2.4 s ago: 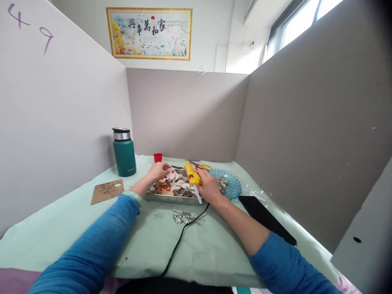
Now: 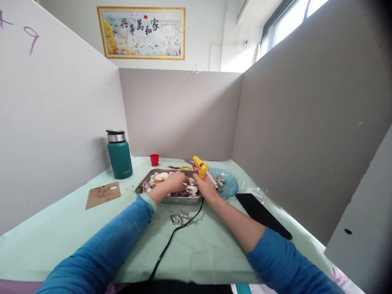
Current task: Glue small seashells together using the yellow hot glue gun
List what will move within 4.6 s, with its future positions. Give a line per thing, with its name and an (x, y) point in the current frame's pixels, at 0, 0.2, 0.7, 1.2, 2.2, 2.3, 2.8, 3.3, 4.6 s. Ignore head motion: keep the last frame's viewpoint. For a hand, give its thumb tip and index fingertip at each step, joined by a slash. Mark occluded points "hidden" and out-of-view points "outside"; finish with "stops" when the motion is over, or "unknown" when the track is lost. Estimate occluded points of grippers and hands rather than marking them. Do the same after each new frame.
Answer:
left hand: (184, 187)/(188, 185) (190, 187)/(189, 188) (185, 179)/(186, 176) (188, 177)/(188, 175) (182, 191)/(180, 189) (182, 191)/(181, 188) (180, 189)/(181, 189) (187, 183)/(185, 183) (179, 186)/(180, 187)

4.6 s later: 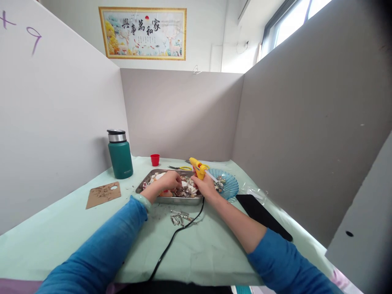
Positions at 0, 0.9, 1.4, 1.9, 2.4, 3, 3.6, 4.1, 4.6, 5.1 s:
small white seashell cluster: hidden hidden hidden hidden hidden (187, 174) (188, 177) (188, 175) (187, 174) (179, 170)
left hand: (179, 187)/(180, 188) (177, 186)/(177, 185) (178, 187)/(179, 188) (175, 187)/(176, 188) (181, 182)/(182, 182) (189, 175)/(189, 177) (187, 179)/(186, 177) (188, 178)/(187, 176) (186, 175)/(186, 175) (178, 170)/(180, 169)

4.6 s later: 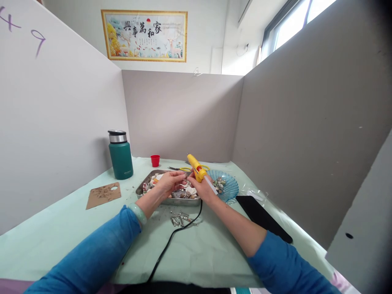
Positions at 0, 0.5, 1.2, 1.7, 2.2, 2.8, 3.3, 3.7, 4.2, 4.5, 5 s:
small white seashell cluster: (187, 175) (179, 171) (176, 168) stops
left hand: (187, 176)/(186, 176) (179, 171)/(180, 170) (177, 169)/(176, 169) stops
right hand: (189, 177)/(190, 171) (193, 173)/(189, 177) (191, 176)/(187, 180) stops

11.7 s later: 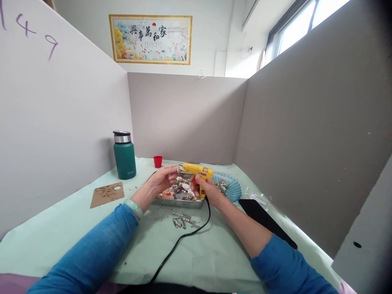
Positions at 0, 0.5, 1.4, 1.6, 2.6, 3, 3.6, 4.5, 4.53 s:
yellow hot glue gun: (201, 171) (202, 171) (200, 171) (202, 171) (206, 166) (205, 167) (211, 166) stops
small white seashell cluster: (178, 169) (179, 169) (179, 167) (179, 166) (191, 178) (192, 179) (199, 175) stops
left hand: (179, 169)/(179, 171) (180, 168)/(178, 170) (181, 166)/(177, 168) (180, 166)/(176, 170) (193, 178)/(191, 179) (194, 180)/(190, 178) (183, 187)/(189, 187) (186, 178)/(188, 174) (185, 179)/(187, 176)
right hand: (196, 176)/(191, 181) (196, 177)/(191, 182) (195, 178)/(190, 181) (196, 176)/(192, 179) (194, 177)/(196, 171) (194, 177)/(196, 171) (201, 174)/(202, 170) stops

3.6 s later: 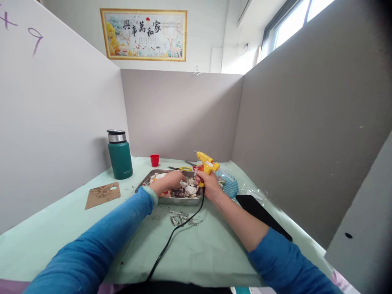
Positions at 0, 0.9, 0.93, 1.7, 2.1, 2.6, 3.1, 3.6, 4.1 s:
left hand: (180, 185)/(186, 185) (183, 176)/(185, 172) (182, 177)/(184, 174) (188, 185)/(188, 184) (182, 184)/(188, 181) (182, 174)/(185, 169) (185, 177)/(187, 170) (191, 175)/(190, 172) (192, 175)/(191, 173)

